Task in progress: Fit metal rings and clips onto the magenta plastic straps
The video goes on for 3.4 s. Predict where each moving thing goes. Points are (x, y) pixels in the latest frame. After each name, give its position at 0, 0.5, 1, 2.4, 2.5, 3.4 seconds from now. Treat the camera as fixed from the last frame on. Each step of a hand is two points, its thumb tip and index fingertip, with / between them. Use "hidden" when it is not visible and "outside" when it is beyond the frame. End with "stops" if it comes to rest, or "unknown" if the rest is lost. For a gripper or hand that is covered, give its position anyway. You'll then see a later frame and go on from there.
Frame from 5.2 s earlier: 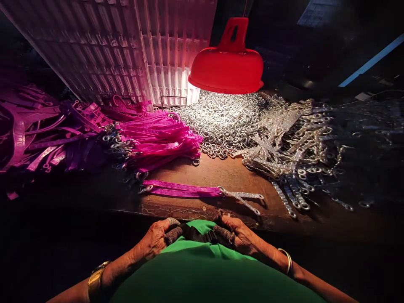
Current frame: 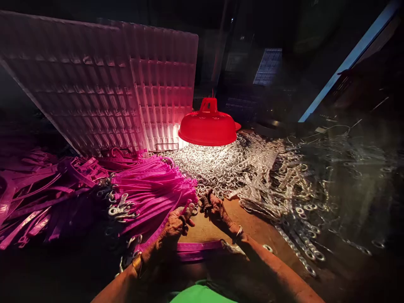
magenta plastic strap: (157, 233) (156, 233) (172, 241) (167, 256) (166, 262) (130, 282)
left hand: (193, 211)/(194, 212) (192, 203)/(191, 209) (192, 209)/(185, 219) (195, 210)/(192, 215) (195, 209)/(195, 212) (207, 259)/(200, 278)
right hand: (203, 202)/(199, 201) (194, 204)/(188, 207) (194, 213)/(193, 212) (195, 202)/(197, 207) (195, 202)/(197, 205) (206, 282)/(205, 273)

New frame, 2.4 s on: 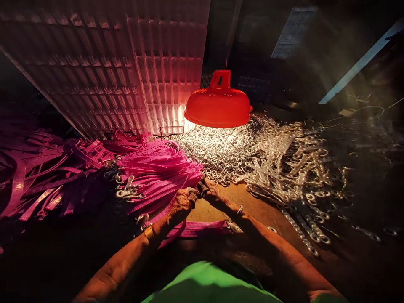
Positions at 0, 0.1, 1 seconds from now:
magenta plastic strap: (174, 234) (173, 239) (139, 255)
left hand: (201, 193)/(198, 197) (202, 193)/(201, 196) (214, 239)/(206, 255)
right hand: (201, 186)/(203, 190) (202, 185)/(203, 189) (211, 258)/(211, 250)

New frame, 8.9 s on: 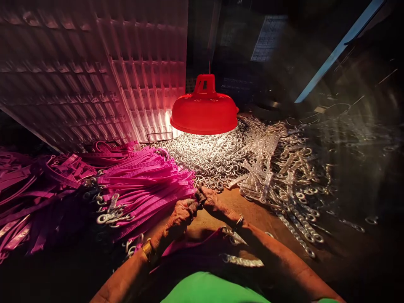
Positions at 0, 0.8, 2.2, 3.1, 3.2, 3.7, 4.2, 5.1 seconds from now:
magenta plastic strap: (169, 248) (144, 270) (146, 264) (137, 288) (137, 293) (140, 283) (141, 285) (153, 259)
silver studded clip strip: (200, 198) (212, 273) hidden (212, 271) (209, 267) (211, 263) (220, 261) (232, 257)
left hand: (202, 202)/(199, 210) (211, 267)/(199, 289) (207, 243)/(200, 257) (204, 268)/(206, 291) (204, 269)/(212, 290) (207, 266)/(205, 282) (207, 284)/(202, 293) (222, 253)/(217, 254)
right hand: (199, 194)/(197, 200) (209, 285)/(207, 273) (205, 268)/(203, 260) (206, 284)/(205, 272) (206, 282)/(208, 278) (214, 272)/(221, 280) (219, 285)/(221, 288) (234, 248)/(234, 244)

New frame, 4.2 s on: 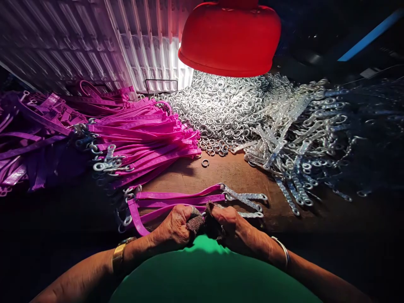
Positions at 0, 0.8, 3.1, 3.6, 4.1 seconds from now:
magenta plastic strap: (141, 227) (153, 207) hidden (206, 209) (206, 209)
silver studded clip strip: (218, 211) (231, 209) hidden (246, 210) (246, 210)
left hand: (203, 226)/(197, 232) (218, 206)/(213, 206) unknown
right hand: (214, 228)/(216, 230) (231, 202)/(231, 200) unknown

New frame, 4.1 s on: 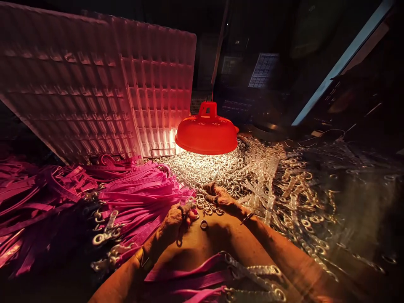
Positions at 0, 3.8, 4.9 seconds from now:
magenta plastic strap: (148, 236) (151, 252) (145, 266)
metal ring: (191, 203) hidden (197, 226)
left hand: (186, 207)/(191, 213) (185, 214)/(194, 223) unknown
right hand: (204, 195)/(205, 195) (200, 223)/(207, 229) (199, 221)/(201, 228)

